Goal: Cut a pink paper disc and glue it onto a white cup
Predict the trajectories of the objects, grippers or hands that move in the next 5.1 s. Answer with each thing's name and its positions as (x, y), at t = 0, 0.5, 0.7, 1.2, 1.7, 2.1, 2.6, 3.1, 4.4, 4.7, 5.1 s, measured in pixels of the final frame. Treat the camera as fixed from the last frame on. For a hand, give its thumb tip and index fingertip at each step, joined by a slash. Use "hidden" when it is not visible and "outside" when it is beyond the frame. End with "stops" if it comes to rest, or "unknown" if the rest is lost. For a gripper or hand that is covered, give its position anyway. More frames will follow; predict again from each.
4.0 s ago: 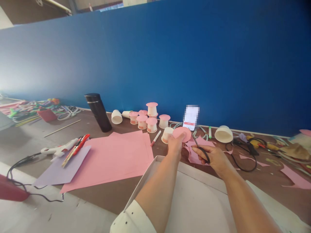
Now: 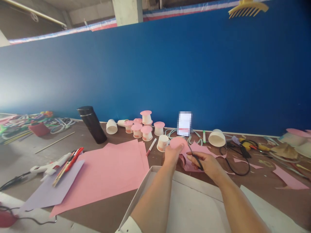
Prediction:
pink paper disc: (179, 144) (179, 144) (179, 145) (179, 144) (180, 144) (180, 144) (180, 144) (180, 144) (179, 144) (178, 142) (189, 147)
black-handled scissors: (193, 156) (193, 156) (193, 156) (194, 155) (194, 156) (194, 155) (194, 155) (194, 155) (196, 153) (198, 152) (202, 150)
right hand: (188, 156)/(187, 155) (187, 157)/(187, 154) (188, 157)/(187, 155) (188, 156)/(186, 154) (187, 156)/(186, 155) (188, 155)/(187, 156) (188, 154)/(186, 154) (188, 155)/(186, 155) (189, 154)/(188, 152) (191, 150)/(191, 148) (193, 150)/(195, 144)

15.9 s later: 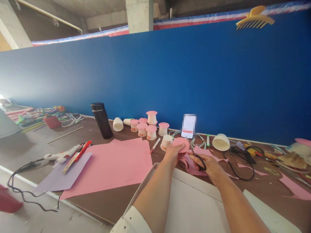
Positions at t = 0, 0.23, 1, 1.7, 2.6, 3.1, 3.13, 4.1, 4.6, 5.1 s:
black-handled scissors: (196, 156) (196, 156) (196, 157) (195, 157) (197, 154) (197, 154) (197, 154) (192, 133) hidden hidden
right hand: (189, 157)/(187, 153) (190, 157)/(187, 153) (189, 157)/(187, 154) (189, 158)/(187, 155) (190, 155)/(189, 153) (190, 156)/(190, 153) (190, 156)/(190, 153) (190, 138)/(196, 128) (183, 139)/(192, 127) (183, 141)/(190, 129)

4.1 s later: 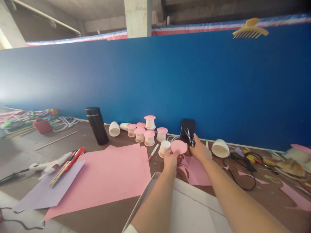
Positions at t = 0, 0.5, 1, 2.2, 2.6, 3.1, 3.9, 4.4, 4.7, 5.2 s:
pink paper disc: (179, 147) (180, 148) (180, 149) (186, 150) (187, 151) (188, 152) (179, 145) stops
black-handled scissors: (190, 138) hidden hidden (200, 153) (201, 155) (202, 153) (192, 157) stops
left hand: (180, 149)/(179, 151) (182, 149)/(179, 152) (182, 150)/(180, 152) (188, 152)/(183, 154) (189, 153)/(184, 154) (192, 151)/(189, 151) (184, 145)/(182, 145) (185, 146)/(183, 145) stops
right hand: (189, 144)/(195, 133) (182, 145)/(191, 133) (181, 147)/(189, 135) (192, 152)/(195, 150) (193, 152)/(195, 151) (194, 152)/(196, 150) (186, 157)/(184, 154) (186, 159)/(184, 160) (187, 158)/(185, 161) (188, 161)/(185, 156)

